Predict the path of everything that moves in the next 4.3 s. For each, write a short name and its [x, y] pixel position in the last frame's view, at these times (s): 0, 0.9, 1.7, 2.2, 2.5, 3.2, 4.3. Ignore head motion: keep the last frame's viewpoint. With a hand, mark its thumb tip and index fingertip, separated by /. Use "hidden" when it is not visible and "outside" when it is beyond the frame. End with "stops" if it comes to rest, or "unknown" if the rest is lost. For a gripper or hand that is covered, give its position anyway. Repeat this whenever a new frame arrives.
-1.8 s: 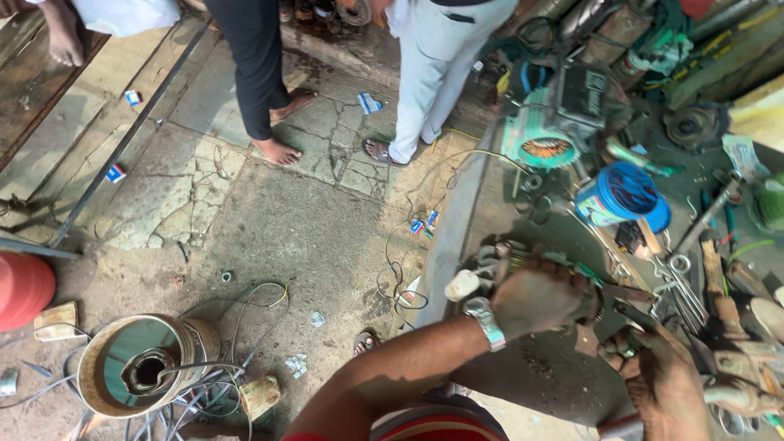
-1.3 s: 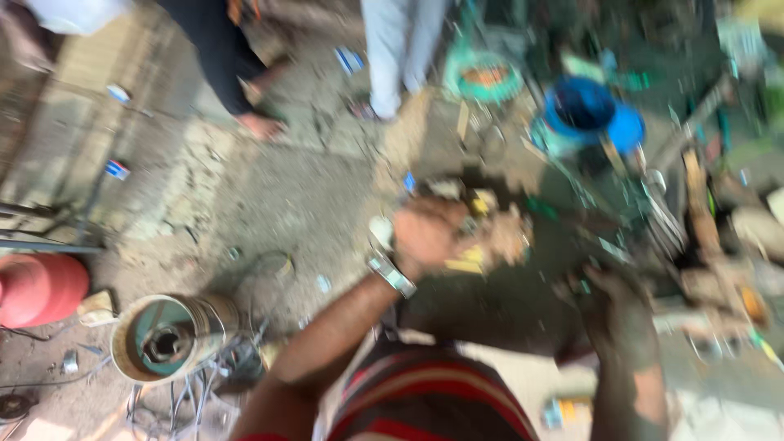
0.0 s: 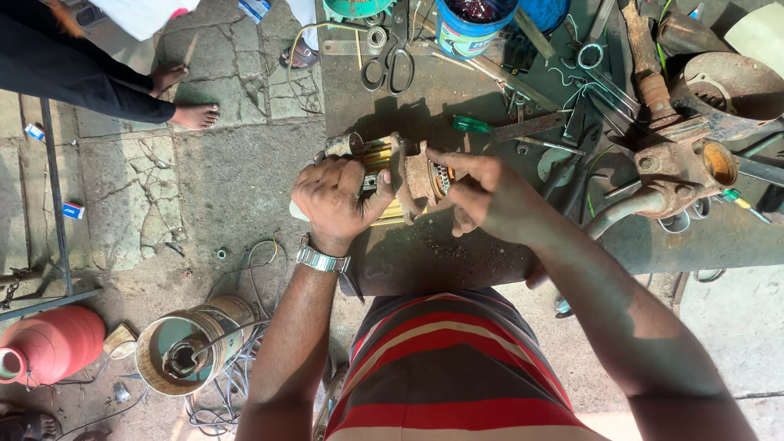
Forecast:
left hand: [386, 171]/[360, 175] [380, 173]/[354, 181] [377, 177]/[354, 184] [375, 178]/[351, 189] [362, 176]/[340, 187] stops
right hand: [451, 193]/[428, 152] [451, 255]/[435, 188] [454, 234]/[437, 207] [455, 250]/[437, 213] [463, 246]/[446, 209] [458, 250]/[438, 205] [451, 280]/[434, 216]

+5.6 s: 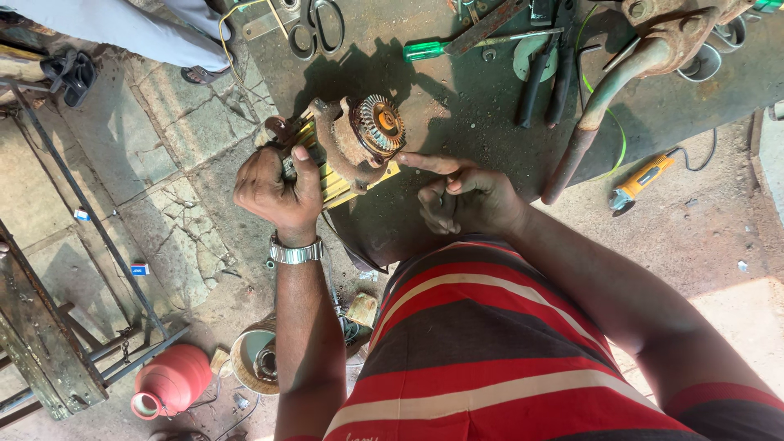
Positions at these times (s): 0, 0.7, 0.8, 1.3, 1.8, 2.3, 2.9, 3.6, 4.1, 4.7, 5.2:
left hand: [299, 143]/[291, 144] [305, 141]/[295, 158] [304, 139]/[295, 155] [302, 141]/[293, 155] [302, 141]/[294, 157] [302, 143]/[291, 158] [299, 144]/[291, 145] [302, 143]/[292, 153] [299, 142]/[292, 161] [304, 145]/[291, 144] [368, 123]/[338, 153]
right hand: [456, 191]/[403, 160] [410, 211]/[382, 146] [406, 216]/[378, 155] [436, 197]/[398, 157] [446, 206]/[391, 171] [441, 197]/[404, 153] [435, 203]/[407, 157] [417, 194]/[374, 155] [435, 187]/[403, 153] [433, 201]/[398, 179] outside

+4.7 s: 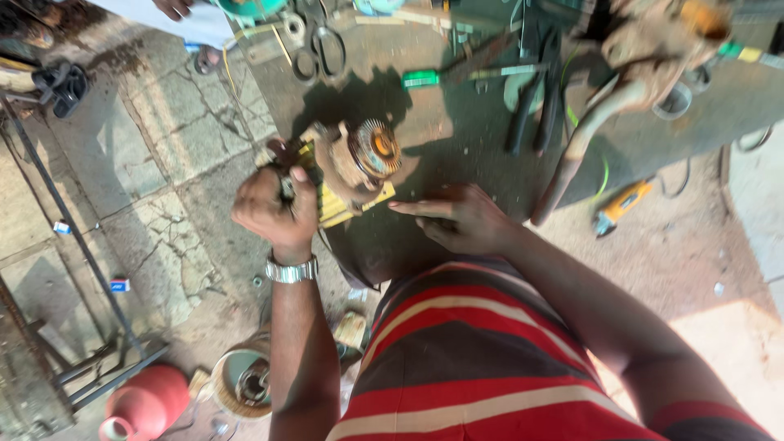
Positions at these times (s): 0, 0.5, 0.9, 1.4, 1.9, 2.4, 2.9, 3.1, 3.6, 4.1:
yellow water pump motor with rusty impeller: [334, 170] [341, 164] [346, 150] [348, 151] [348, 152] [348, 156] [321, 181] [303, 194] [283, 201] [285, 199]
left hand: [300, 165]/[288, 163] [364, 145]/[334, 173] [393, 137]/[352, 152] [396, 142]/[355, 151] [394, 141]/[355, 151] [393, 149]/[352, 155] [277, 184]/[276, 195] [233, 197]/[240, 213] [220, 194]/[226, 212] [220, 196]/[227, 209]
right hand: [426, 222]/[393, 200] outside outside outside outside outside [437, 166]/[415, 139] [414, 183]/[386, 155] [345, 181]/[310, 165] [365, 183]/[312, 167]

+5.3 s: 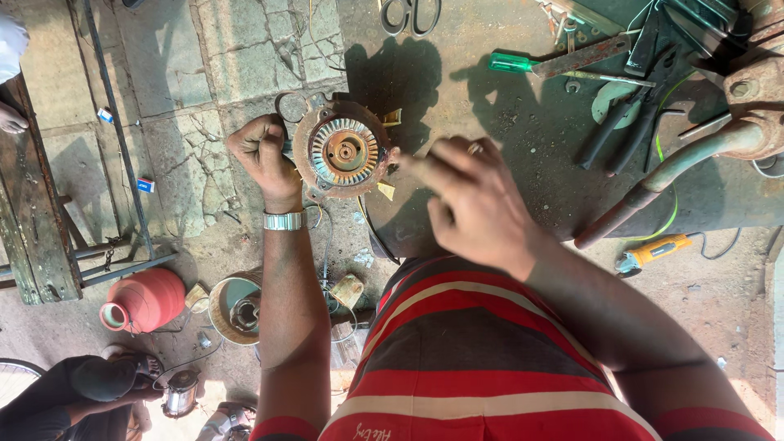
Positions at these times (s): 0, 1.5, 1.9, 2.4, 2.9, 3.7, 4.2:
yellow water pump motor with rusty impeller: [337, 148] [344, 149] [344, 146] [347, 146] [348, 148] [345, 168] [350, 164]
left hand: [274, 126]/[276, 145] [275, 123]/[273, 149] [279, 121]/[277, 149] [289, 122]/[287, 146] [283, 119]/[277, 150] [279, 160]/[282, 176] [296, 161]/[286, 177]
right hand: [434, 196]/[401, 156] [410, 245]/[376, 204] [425, 230]/[376, 192] [396, 221]/[332, 182] [451, 186]/[414, 153] [437, 196]/[396, 158] [435, 195]/[381, 161]

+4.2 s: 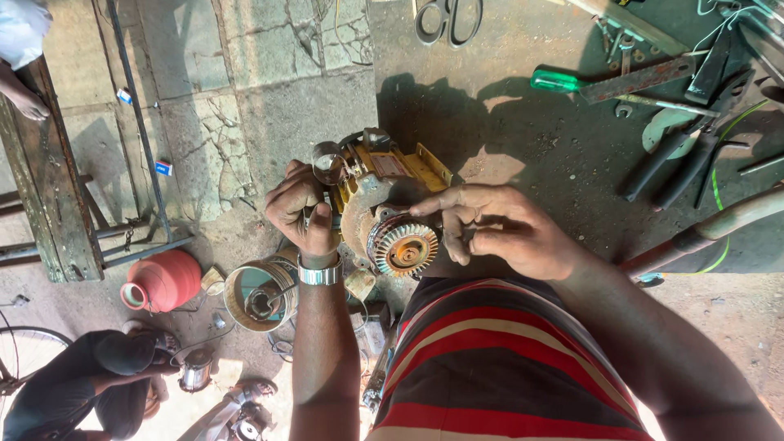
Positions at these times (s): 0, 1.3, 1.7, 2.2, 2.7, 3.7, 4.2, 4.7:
right hand: [475, 248]/[418, 209] [476, 260]/[425, 211] [493, 277]/[426, 205] [480, 271]/[400, 208] [476, 246]/[415, 206] [481, 243]/[415, 229] [461, 235]/[393, 229] [454, 224]/[394, 224]

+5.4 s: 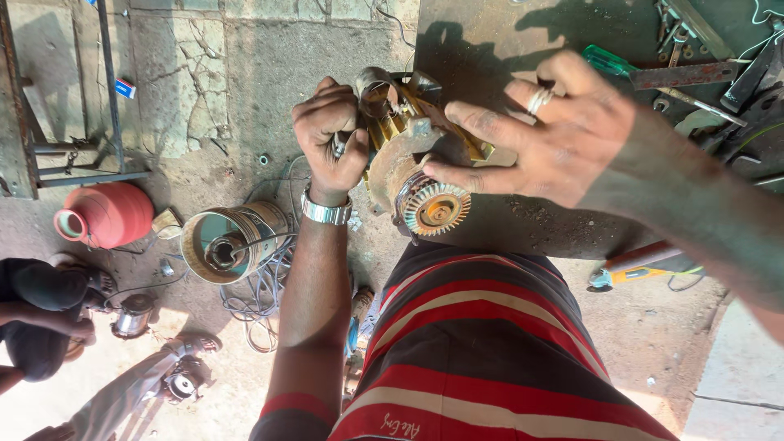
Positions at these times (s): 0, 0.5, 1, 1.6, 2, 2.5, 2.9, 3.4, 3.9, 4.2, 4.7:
yellow water pump motor with rusty impeller: [414, 149] [410, 151] [407, 151] [403, 158] [408, 145] [416, 131] [418, 131] [439, 136] [470, 147] stops
left hand: [363, 136]/[341, 138] [368, 131]/[341, 130] [357, 130]/[334, 135] [346, 125]/[326, 138] [342, 120]/[331, 138] [348, 105]/[334, 126] [354, 103]/[345, 128] [391, 107]/[375, 120] [442, 119]/[428, 121] [447, 126]/[423, 140] [449, 125]/[421, 140]
right hand: [509, 142]/[427, 175] [524, 114]/[462, 106] [511, 161]/[433, 164] [502, 201]/[458, 178] [493, 235]/[467, 200] [512, 206]/[495, 160] [511, 208]/[497, 161] [490, 249]/[498, 184] [526, 273]/[538, 196] [512, 260]/[501, 205] [525, 248]/[515, 191]

